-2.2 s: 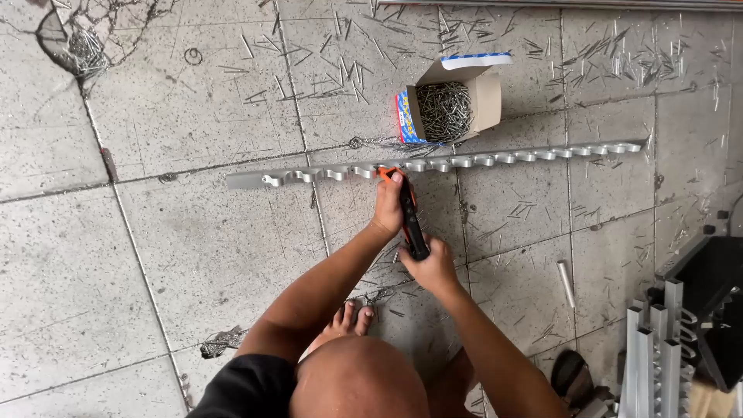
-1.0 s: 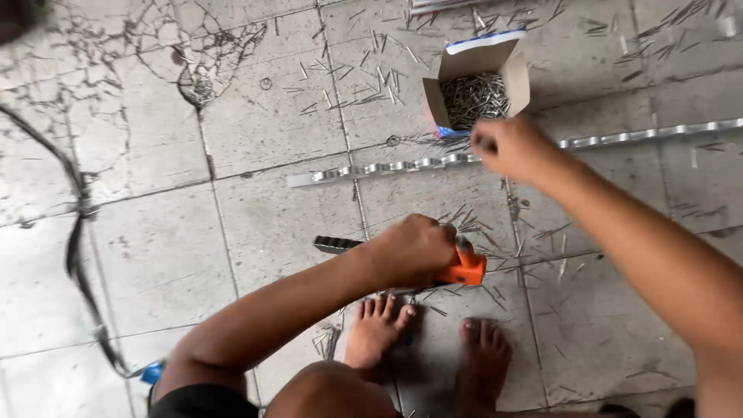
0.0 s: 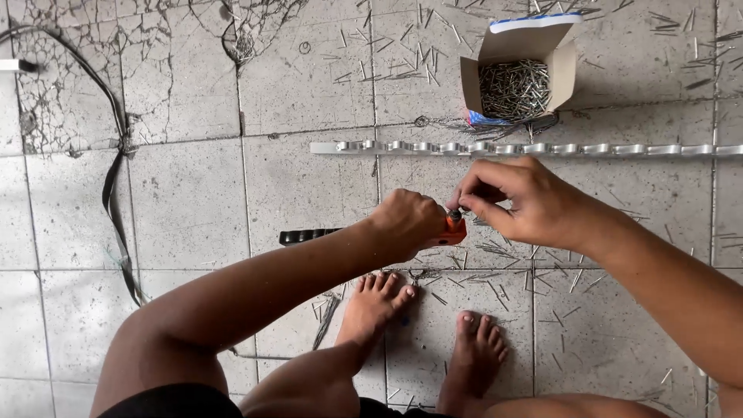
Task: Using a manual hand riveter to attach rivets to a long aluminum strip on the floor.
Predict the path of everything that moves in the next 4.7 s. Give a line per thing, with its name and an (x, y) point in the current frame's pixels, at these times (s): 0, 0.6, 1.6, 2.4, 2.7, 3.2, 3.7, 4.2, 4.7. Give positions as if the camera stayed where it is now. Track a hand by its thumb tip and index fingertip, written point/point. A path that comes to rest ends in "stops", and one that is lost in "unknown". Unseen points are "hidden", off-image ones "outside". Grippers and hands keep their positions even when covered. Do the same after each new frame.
orange and black hand riveter: (383, 235) (379, 235) (474, 128) (496, 217) (496, 211) (495, 210) (498, 220) (497, 221) (503, 218)
long wavy aluminum strip: (563, 150) (563, 150) (563, 150) (565, 169) (578, 172) (581, 181) (579, 177) (585, 175) (590, 175)
small silver rivet: (460, 209) (452, 208) (409, 72) hidden hidden hidden hidden hidden hidden
left hand: (424, 234)/(417, 228) (415, 231)/(421, 226) (490, 109)/(476, 111) (424, 179)/(431, 165) (425, 183)/(440, 174) (442, 185)/(439, 175) (468, 211)/(477, 195) (469, 216)/(475, 200) (474, 210)/(477, 194)
right hand: (465, 200)/(465, 202) (454, 194)/(459, 196) (479, 195)/(463, 202) (516, 246)/(516, 270) (516, 242)/(515, 265) (511, 238)/(524, 266) (521, 265)/(529, 260) (515, 266)/(536, 246) (542, 265)/(556, 254)

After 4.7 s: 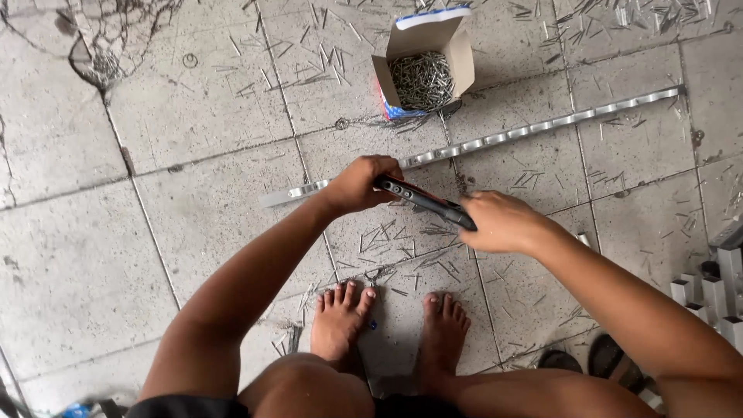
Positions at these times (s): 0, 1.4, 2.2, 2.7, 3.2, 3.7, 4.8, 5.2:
orange and black hand riveter: (424, 200) (424, 194) (412, 196) (418, 210) (413, 202) (411, 206) (413, 210) (409, 202)
long wavy aluminum strip: (482, 144) (492, 140) (488, 139) (496, 133) (494, 136) (492, 137) stops
right hand: (466, 233)/(474, 219) (456, 227)/(465, 207) (442, 222)/(453, 223) (461, 240)/(457, 212) (462, 224)/(457, 198) (450, 226)/(450, 198) (461, 249)/(458, 214) (436, 230)/(442, 209)

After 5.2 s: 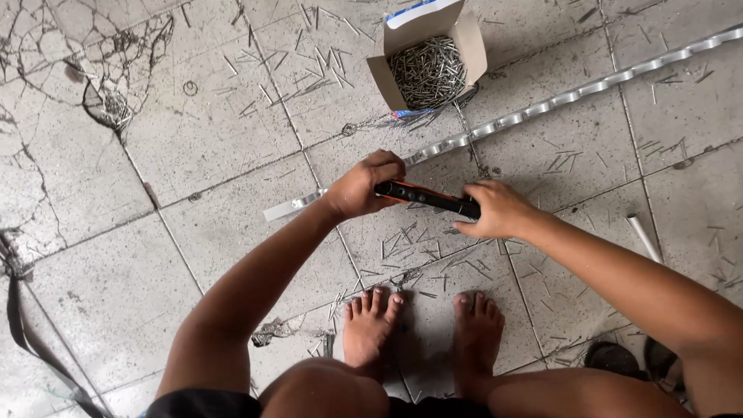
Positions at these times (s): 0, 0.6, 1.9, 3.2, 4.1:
orange and black hand riveter: (427, 199) (431, 196) (428, 189) (428, 183) (297, 275)
left hand: (407, 200)/(401, 183) (405, 197)/(402, 181) (404, 196)/(401, 174) (403, 191)/(381, 128) (340, 259)/(335, 249)
right hand: (460, 224)/(466, 200) (471, 237)/(480, 201) (464, 209)/(473, 204) (468, 213)/(480, 211) (453, 86)/(438, 70)

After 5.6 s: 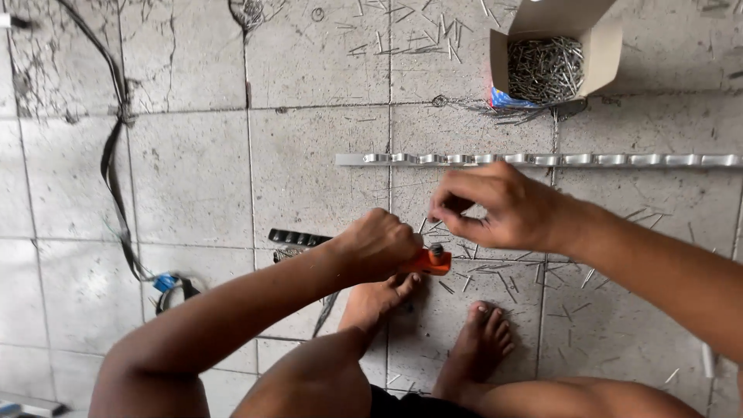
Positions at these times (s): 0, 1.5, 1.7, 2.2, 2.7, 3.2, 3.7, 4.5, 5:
orange and black hand riveter: (366, 250) (464, 204) (469, 210) (494, 210) (486, 219) (486, 215) (493, 211) (501, 209) (524, 205)
small silver rivet: (424, 224) (407, 152) hidden hidden hidden hidden hidden hidden hidden
left hand: (402, 260)/(402, 250) (431, 226)/(421, 208) (400, 215)/(396, 175) (432, 217)/(435, 179) (429, 215)/(432, 191) (463, 160)/(495, 192) (473, 165)/(497, 200) (484, 164)/(501, 189) (515, 156)/(523, 176)
right hand: (443, 214)/(443, 215) (459, 241)/(481, 251) (467, 229)/(488, 249) (491, 214)/(518, 251) (472, 237)/(491, 261) (488, 254)/(502, 254) (498, 261)/(519, 269) (517, 253)/(529, 264) (515, 252)/(545, 262)

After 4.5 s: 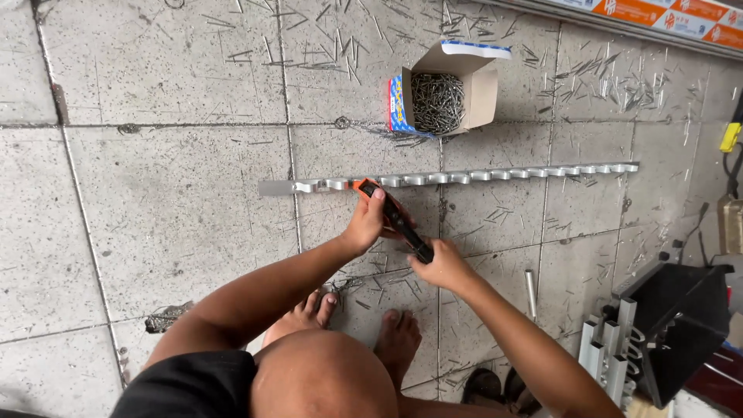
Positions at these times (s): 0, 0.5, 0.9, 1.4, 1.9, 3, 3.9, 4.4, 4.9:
orange and black hand riveter: (398, 221) (412, 212) (415, 224) (412, 215) (411, 210) (423, 218) (417, 216) (294, 274) (300, 270)
left hand: (386, 184)/(398, 204) (405, 172)/(407, 186) (394, 179)/(414, 203) (397, 180)/(415, 204) (396, 170)/(414, 199) (417, 171)/(421, 197) (414, 241)/(407, 208) (305, 285)/(297, 261) (341, 275)/(350, 246)
right hand: (412, 255)/(423, 263) (410, 255)/(431, 257) (444, 290)/(446, 270) (428, 257)/(433, 250) (417, 250)/(428, 253) (419, 269)/(438, 273) (400, 284)/(412, 259) (412, 122)/(406, 111) (398, 199)/(387, 195)

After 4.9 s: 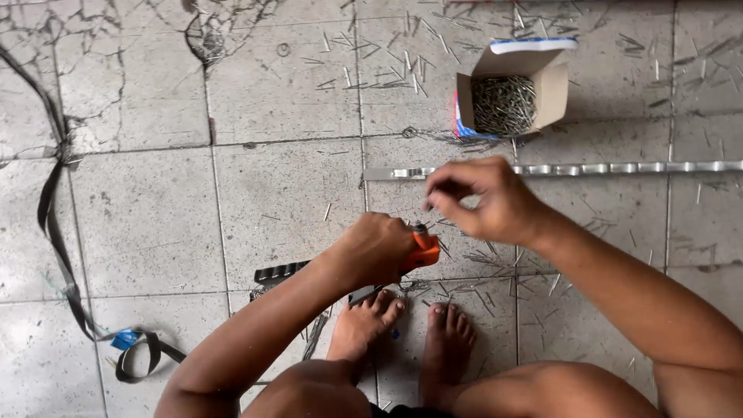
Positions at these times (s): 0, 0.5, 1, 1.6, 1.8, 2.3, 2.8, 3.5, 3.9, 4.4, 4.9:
orange and black hand riveter: (360, 262) (370, 258) (375, 255) (464, 214) (453, 232) (463, 218) (469, 225) (462, 229) (465, 225) (471, 224) (472, 227)
left hand: (395, 271)/(406, 245) (398, 262)/(414, 245) (403, 265)/(420, 244) (491, 200)/(471, 180) (476, 192)/(462, 205) (455, 185)/(462, 213) (464, 191)/(480, 214) (440, 193)/(473, 223) (435, 188)/(463, 214) (440, 185)/(472, 211) (440, 185)/(469, 208)
right hand: (435, 197)/(425, 193) (445, 203)/(432, 198) (452, 210)/(433, 202) (428, 263)/(432, 255) (434, 277)/(446, 288) (478, 270)/(498, 281) (477, 273)/(493, 275) (472, 285)/(490, 280) (472, 266)/(485, 274) (474, 277)/(492, 276) (494, 292)/(501, 284)

